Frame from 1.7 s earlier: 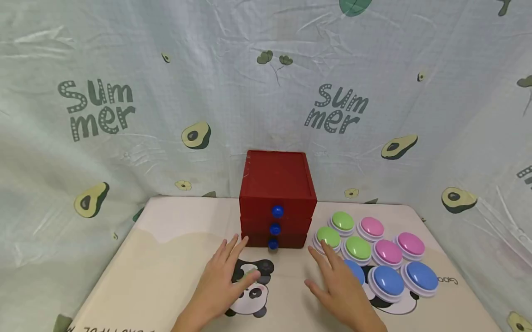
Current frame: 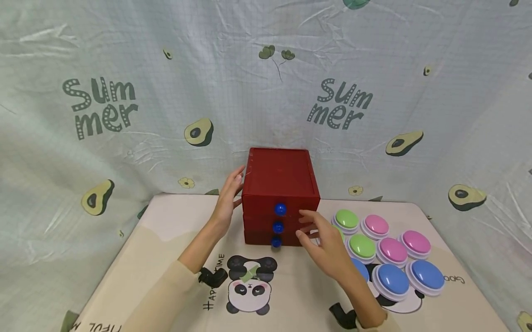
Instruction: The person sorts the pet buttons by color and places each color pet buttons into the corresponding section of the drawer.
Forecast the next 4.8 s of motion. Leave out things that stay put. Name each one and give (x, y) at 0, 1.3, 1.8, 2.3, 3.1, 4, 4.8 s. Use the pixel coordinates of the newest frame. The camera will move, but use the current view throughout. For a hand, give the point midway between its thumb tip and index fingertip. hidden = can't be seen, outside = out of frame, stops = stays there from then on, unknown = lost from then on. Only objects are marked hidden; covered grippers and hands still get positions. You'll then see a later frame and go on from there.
red drawer with blue knob: (281, 205) (281, 205) (281, 205) (281, 204) (280, 206) (281, 212) (282, 219)
left hand: (239, 171) (254, 174) stops
right hand: (294, 222) (282, 215) (277, 213) (275, 213) (272, 213) (273, 222) (273, 232)

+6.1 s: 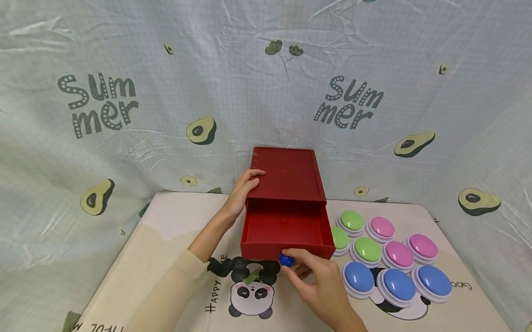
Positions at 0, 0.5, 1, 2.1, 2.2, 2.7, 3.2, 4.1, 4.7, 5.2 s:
green pet button: (352, 222) (352, 222) (352, 222) (352, 222) (352, 222) (352, 222) (349, 220) (356, 204) (340, 201) (296, 204)
right hand: (277, 262) (277, 265) (278, 264) (357, 215) (354, 210) (345, 216) (343, 222) (348, 203) (333, 202) (291, 207)

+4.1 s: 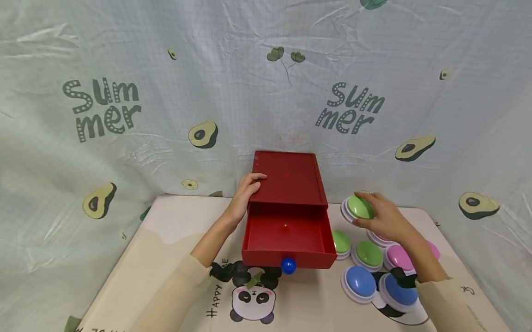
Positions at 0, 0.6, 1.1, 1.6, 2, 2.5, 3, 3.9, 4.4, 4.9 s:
green pet button: (358, 209) (344, 207) (300, 210) (275, 218) (267, 224) (268, 228) (269, 227) (266, 232) (266, 226) (267, 221)
right hand: (350, 208) (335, 206) (293, 211) (269, 220) (263, 228) (263, 233) (264, 230) (262, 232) (263, 225) (266, 218)

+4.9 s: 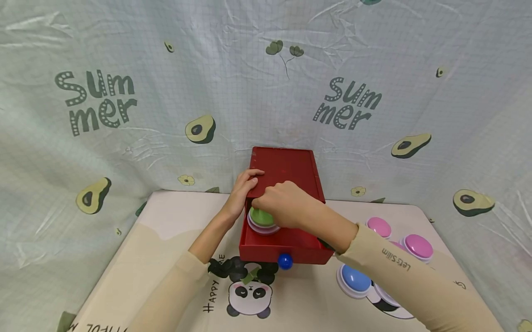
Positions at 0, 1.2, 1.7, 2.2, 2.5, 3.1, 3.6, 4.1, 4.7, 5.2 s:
green pet button: (335, 236) (335, 236) (337, 237) (336, 236) (336, 237) (341, 222) (349, 200) (317, 209) (303, 224) (302, 225)
right hand: (263, 215) (331, 205) (326, 233) (326, 236) (325, 239) (333, 221) (342, 200) (311, 207) (296, 224) (296, 226)

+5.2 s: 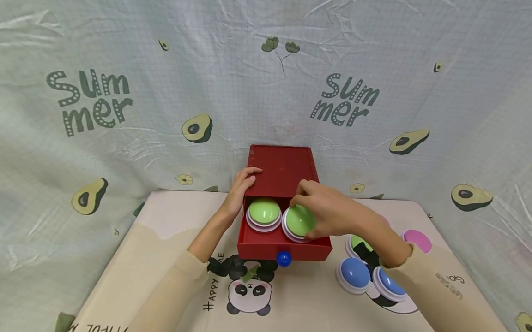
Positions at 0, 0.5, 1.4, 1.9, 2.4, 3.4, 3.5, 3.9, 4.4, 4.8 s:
green pet button: (300, 222) (300, 221) (300, 211) (297, 204) stops
green pet button: (358, 245) (358, 245) (358, 245) (358, 245) (358, 245) (358, 245) (358, 245) (369, 233) (368, 239) (370, 233)
right hand: (294, 223) (294, 220) (296, 219) (297, 210) (306, 210) (352, 234) (352, 235) (355, 242) (351, 245) (354, 236)

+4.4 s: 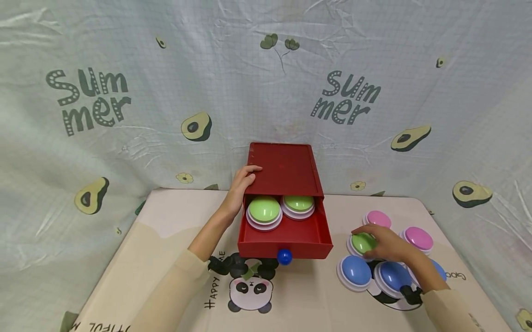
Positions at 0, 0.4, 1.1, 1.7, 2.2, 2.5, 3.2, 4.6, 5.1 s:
green pet button: (363, 244) (364, 238) (352, 218) (326, 209) (300, 222) (298, 226) (298, 231) stops
right hand: (352, 246) (354, 237) (341, 215) (316, 209) (291, 221) (289, 225) (290, 232) (289, 228) (286, 227)

